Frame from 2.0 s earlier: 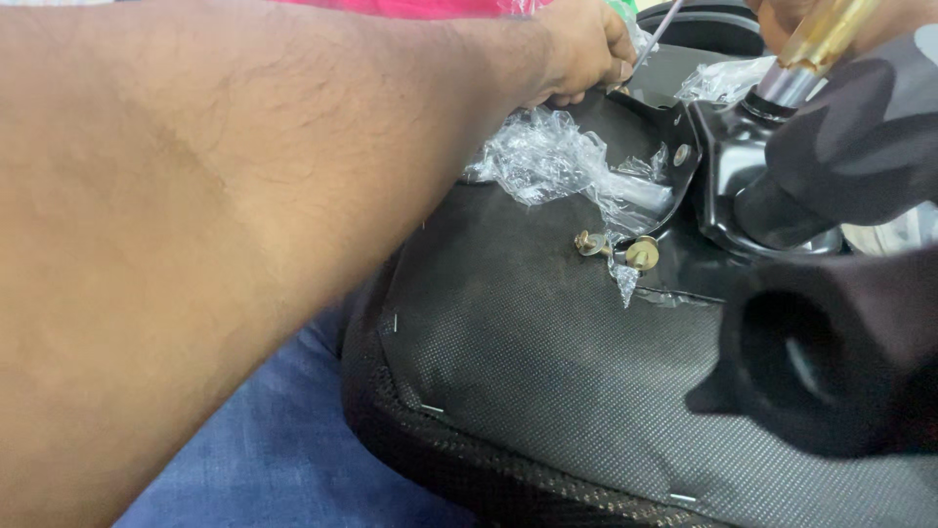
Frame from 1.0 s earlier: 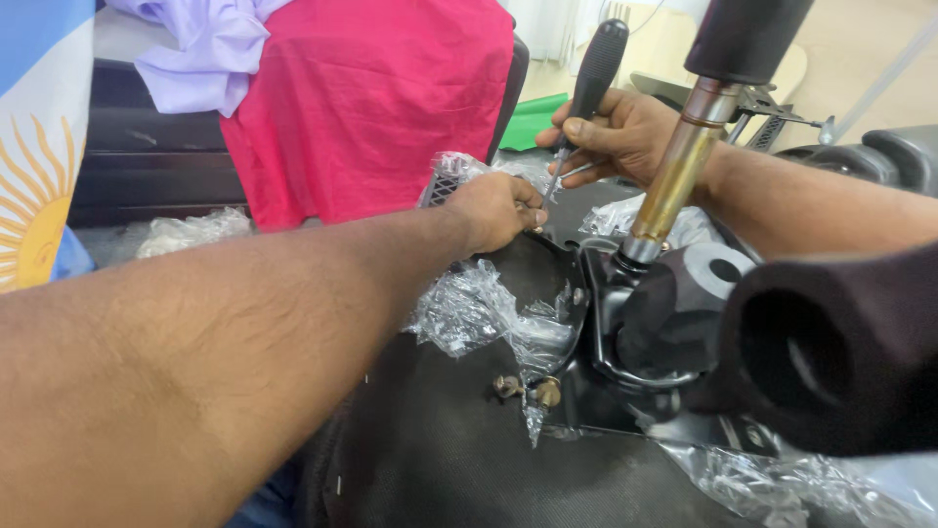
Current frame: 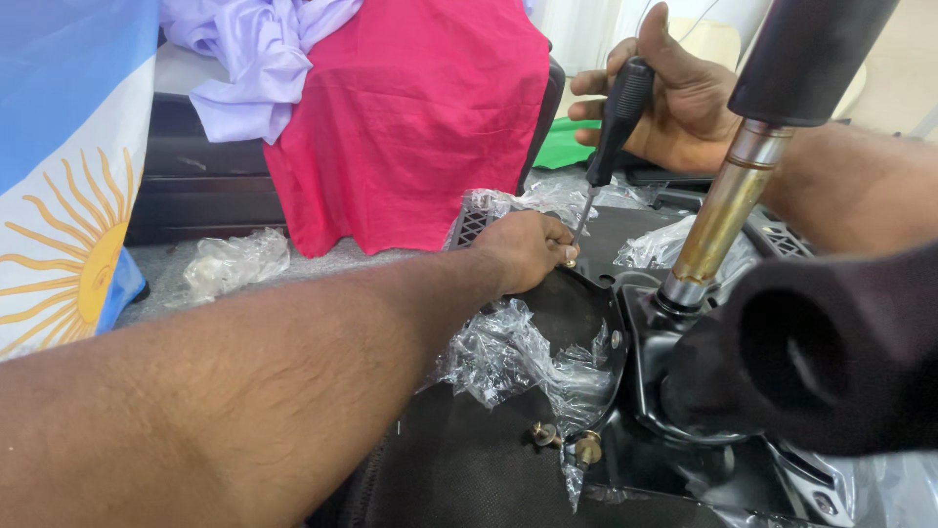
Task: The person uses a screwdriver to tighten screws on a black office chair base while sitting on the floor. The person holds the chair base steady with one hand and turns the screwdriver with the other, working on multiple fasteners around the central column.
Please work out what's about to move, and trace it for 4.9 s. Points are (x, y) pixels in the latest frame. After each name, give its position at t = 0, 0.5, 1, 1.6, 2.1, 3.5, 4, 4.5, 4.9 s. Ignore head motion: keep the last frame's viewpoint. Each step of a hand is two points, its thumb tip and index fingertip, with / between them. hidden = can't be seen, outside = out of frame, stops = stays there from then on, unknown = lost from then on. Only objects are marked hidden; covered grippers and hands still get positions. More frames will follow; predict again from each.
black-handled screwdriver: (611, 145) (608, 151) (595, 154) (595, 160) (600, 155) (602, 150) (609, 147) (622, 148) (630, 150)
right hand: (660, 26)/(620, 75) (647, 55)/(626, 64) (646, 67)/(614, 80) (627, 102)/(602, 103) (608, 145)/(597, 138) (606, 160)/(594, 143) (610, 160)/(604, 145) (612, 165)/(605, 151) (618, 166)/(609, 154)

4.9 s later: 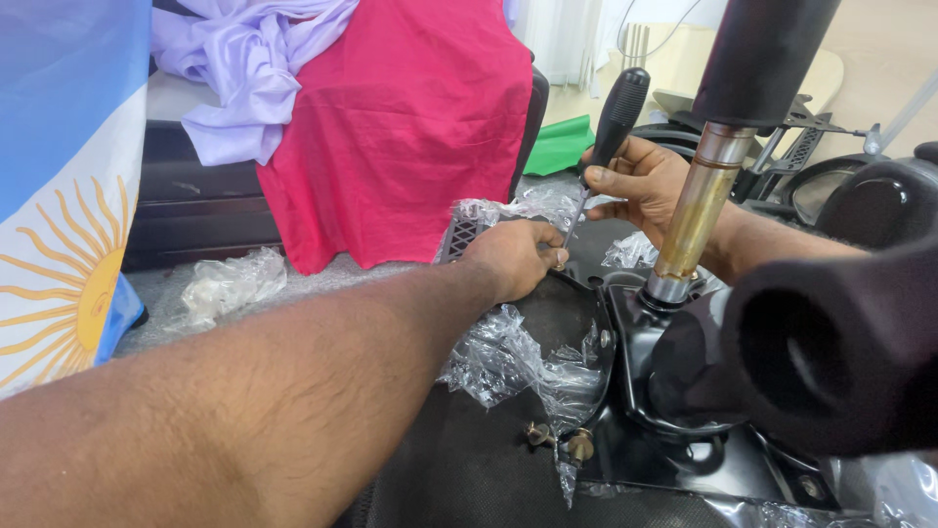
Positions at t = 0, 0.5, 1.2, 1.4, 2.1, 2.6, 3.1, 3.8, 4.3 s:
black-handled screwdriver: (602, 154) (596, 160) (583, 157) (591, 156) (593, 156) (592, 155) (600, 156) (587, 153) (582, 153)

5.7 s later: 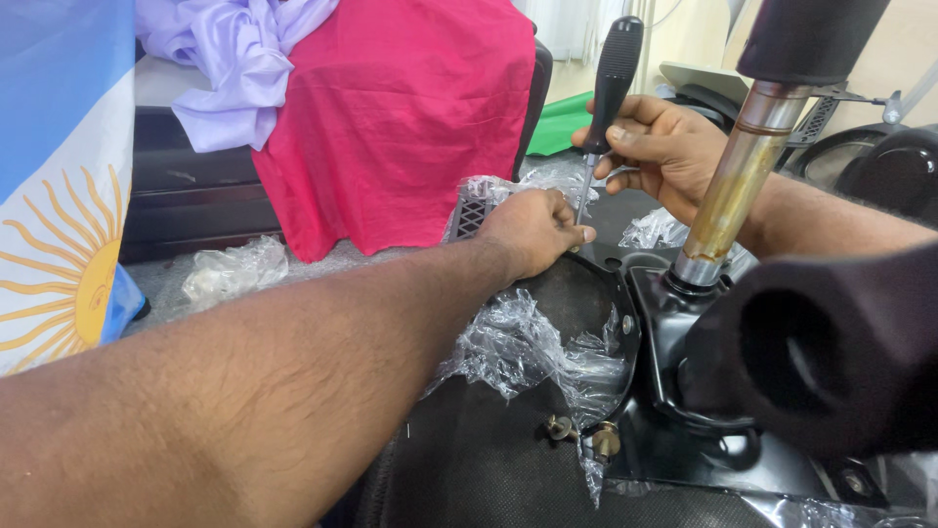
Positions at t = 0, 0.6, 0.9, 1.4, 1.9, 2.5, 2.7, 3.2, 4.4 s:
black-handled screwdriver: (602, 122) (607, 125) (613, 125) (614, 126) (613, 128) (615, 124) (620, 124) (626, 126) (632, 127)
right hand: (613, 134)/(595, 117) (615, 128)/(598, 114) (614, 131)/(599, 115) (618, 127)/(603, 112) (622, 122)/(607, 112) (619, 124)/(605, 112) (618, 123)/(605, 113) (630, 116)/(614, 105) (619, 125)/(613, 119)

